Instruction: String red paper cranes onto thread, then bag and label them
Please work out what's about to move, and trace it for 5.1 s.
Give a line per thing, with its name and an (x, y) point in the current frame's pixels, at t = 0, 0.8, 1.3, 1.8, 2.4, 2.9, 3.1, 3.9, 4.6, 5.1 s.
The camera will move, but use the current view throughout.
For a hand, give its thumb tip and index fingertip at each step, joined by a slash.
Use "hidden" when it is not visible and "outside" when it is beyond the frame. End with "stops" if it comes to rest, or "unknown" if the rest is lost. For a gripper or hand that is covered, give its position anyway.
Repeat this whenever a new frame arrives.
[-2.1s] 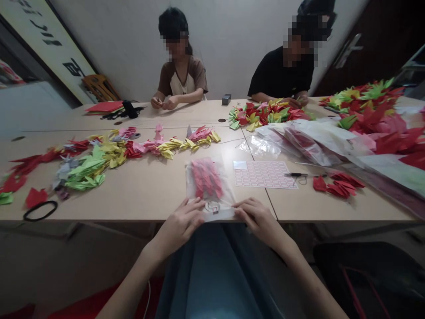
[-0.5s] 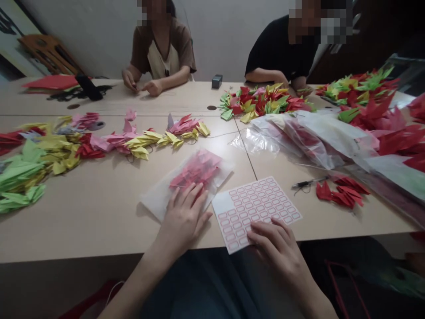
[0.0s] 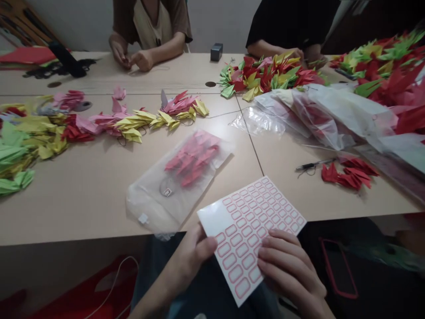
sheet of red-bordered labels: (250, 232) (250, 234) (243, 221) (251, 215) (251, 210) (251, 207) (253, 209) (254, 213) (274, 195) (278, 198)
small red-bordered sticker: hidden hidden hidden hidden hidden hidden (234, 219) (242, 213) (278, 198) (231, 200)
left hand: (223, 240)/(237, 226) (225, 235)/(236, 227) (222, 222)/(224, 209) (222, 223)/(220, 205) (228, 222)/(222, 212) (229, 226)/(228, 224) (229, 224)/(228, 220) (228, 221)/(214, 191) (252, 206)/(250, 184) (214, 217)/(234, 198)
right hand: (264, 267)/(255, 267) (232, 224)/(233, 227) (231, 230)/(227, 223) (234, 226)/(228, 218) (233, 227)/(228, 222) (235, 226)/(231, 234) (237, 218)/(235, 227) (244, 210)/(246, 220) (278, 202)/(281, 205) (251, 207)/(247, 199)

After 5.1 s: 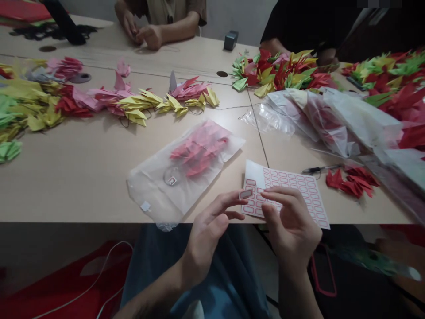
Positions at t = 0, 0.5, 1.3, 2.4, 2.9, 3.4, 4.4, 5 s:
frosted plastic bag of red paper cranes: (187, 166) (187, 166) (184, 164) (195, 163) stops
small red-bordered sticker: (246, 194) (244, 181) (172, 181) (191, 163) (181, 174) (189, 170) (174, 181) (170, 185)
left hand: (227, 211)/(248, 193) (194, 254)/(205, 230) (154, 203)/(155, 197) (167, 197)/(163, 177) (173, 203)/(159, 175) (168, 201)/(166, 178) (181, 200)/(162, 172) (178, 200)/(162, 173)
right hand: (261, 203)/(260, 195) (250, 187)/(249, 190) (178, 172)/(177, 171) (185, 203)/(190, 168) (186, 206)/(173, 175) (187, 212)/(179, 175) (176, 181)/(183, 184) (169, 185)/(178, 188)

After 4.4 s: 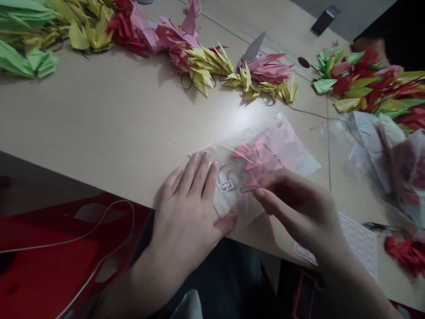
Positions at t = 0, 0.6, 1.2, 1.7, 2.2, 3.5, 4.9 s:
small red-bordered sticker: (248, 189) (228, 186) (227, 187) (225, 187) (226, 187) (240, 184) (240, 184)
black gel pen: (383, 228) (383, 228) (383, 228) (383, 228) (383, 228) (383, 228) (322, 166)
left hand: (231, 206)/(218, 163) (228, 205)/(216, 164) (229, 206)/(216, 164) (227, 206)/(216, 164) (231, 205)/(220, 165) (226, 208)/(213, 170) unknown
right hand: (253, 192)/(258, 197) (229, 185)/(234, 191) (227, 189)/(232, 195) (228, 187)/(229, 193) (238, 188)/(233, 203) (306, 206)/(304, 181) (306, 151)/(289, 170)

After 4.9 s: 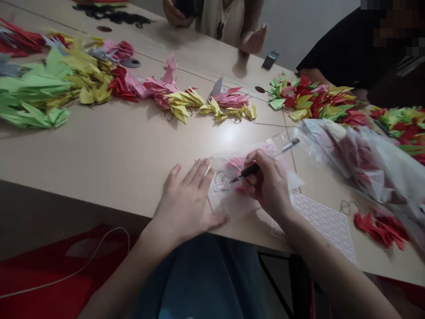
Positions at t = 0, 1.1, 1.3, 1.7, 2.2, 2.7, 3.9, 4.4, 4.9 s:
black gel pen: (266, 160) (270, 177) (269, 178) (267, 178) (267, 179) (269, 177) (267, 173) (266, 179) (266, 180)
right hand: (252, 152)/(248, 167) (227, 175)/(239, 186) (228, 175)/(239, 185) (229, 174)/(242, 185) (230, 174)/(243, 184) (233, 172)/(247, 184) (238, 169)/(250, 180) (229, 173)/(243, 186) (227, 176)/(242, 188)

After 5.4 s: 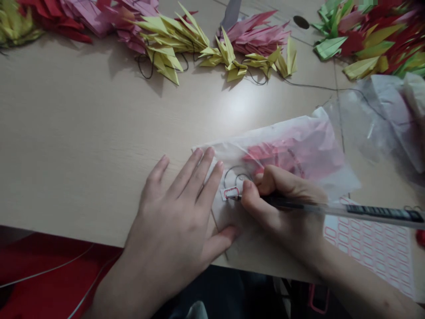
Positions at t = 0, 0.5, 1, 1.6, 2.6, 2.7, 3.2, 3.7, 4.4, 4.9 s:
left hand: (234, 221)/(229, 167) (235, 221)/(228, 167) (234, 221)/(229, 167) (234, 222)/(228, 166) (235, 221)/(226, 166) (234, 221)/(227, 166) (237, 220)/(237, 177) stops
right hand: (244, 184)/(271, 208) (246, 182)/(273, 206) (248, 182)/(273, 205) (248, 184)/(274, 207) (256, 180)/(280, 209) (254, 181)/(279, 207) (257, 178)/(283, 207) (255, 183)/(279, 207) (248, 184)/(272, 207) (249, 179)/(272, 205)

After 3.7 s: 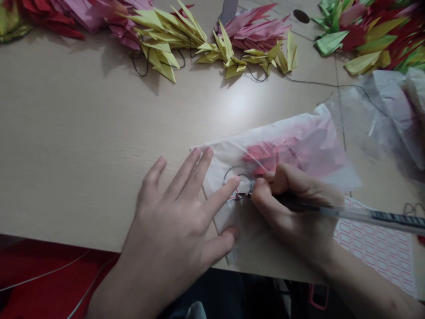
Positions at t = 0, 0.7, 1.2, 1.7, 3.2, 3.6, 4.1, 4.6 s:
black gel pen: (342, 213) (339, 213) (338, 210) (340, 209) (339, 213) (353, 210) hidden outside
right hand: (256, 183)/(281, 209) (248, 184)/(274, 208) (250, 179)/(274, 206) (255, 179)/(282, 207) (257, 179)/(285, 209) (289, 180)/(325, 213) (402, 118)/outside outside

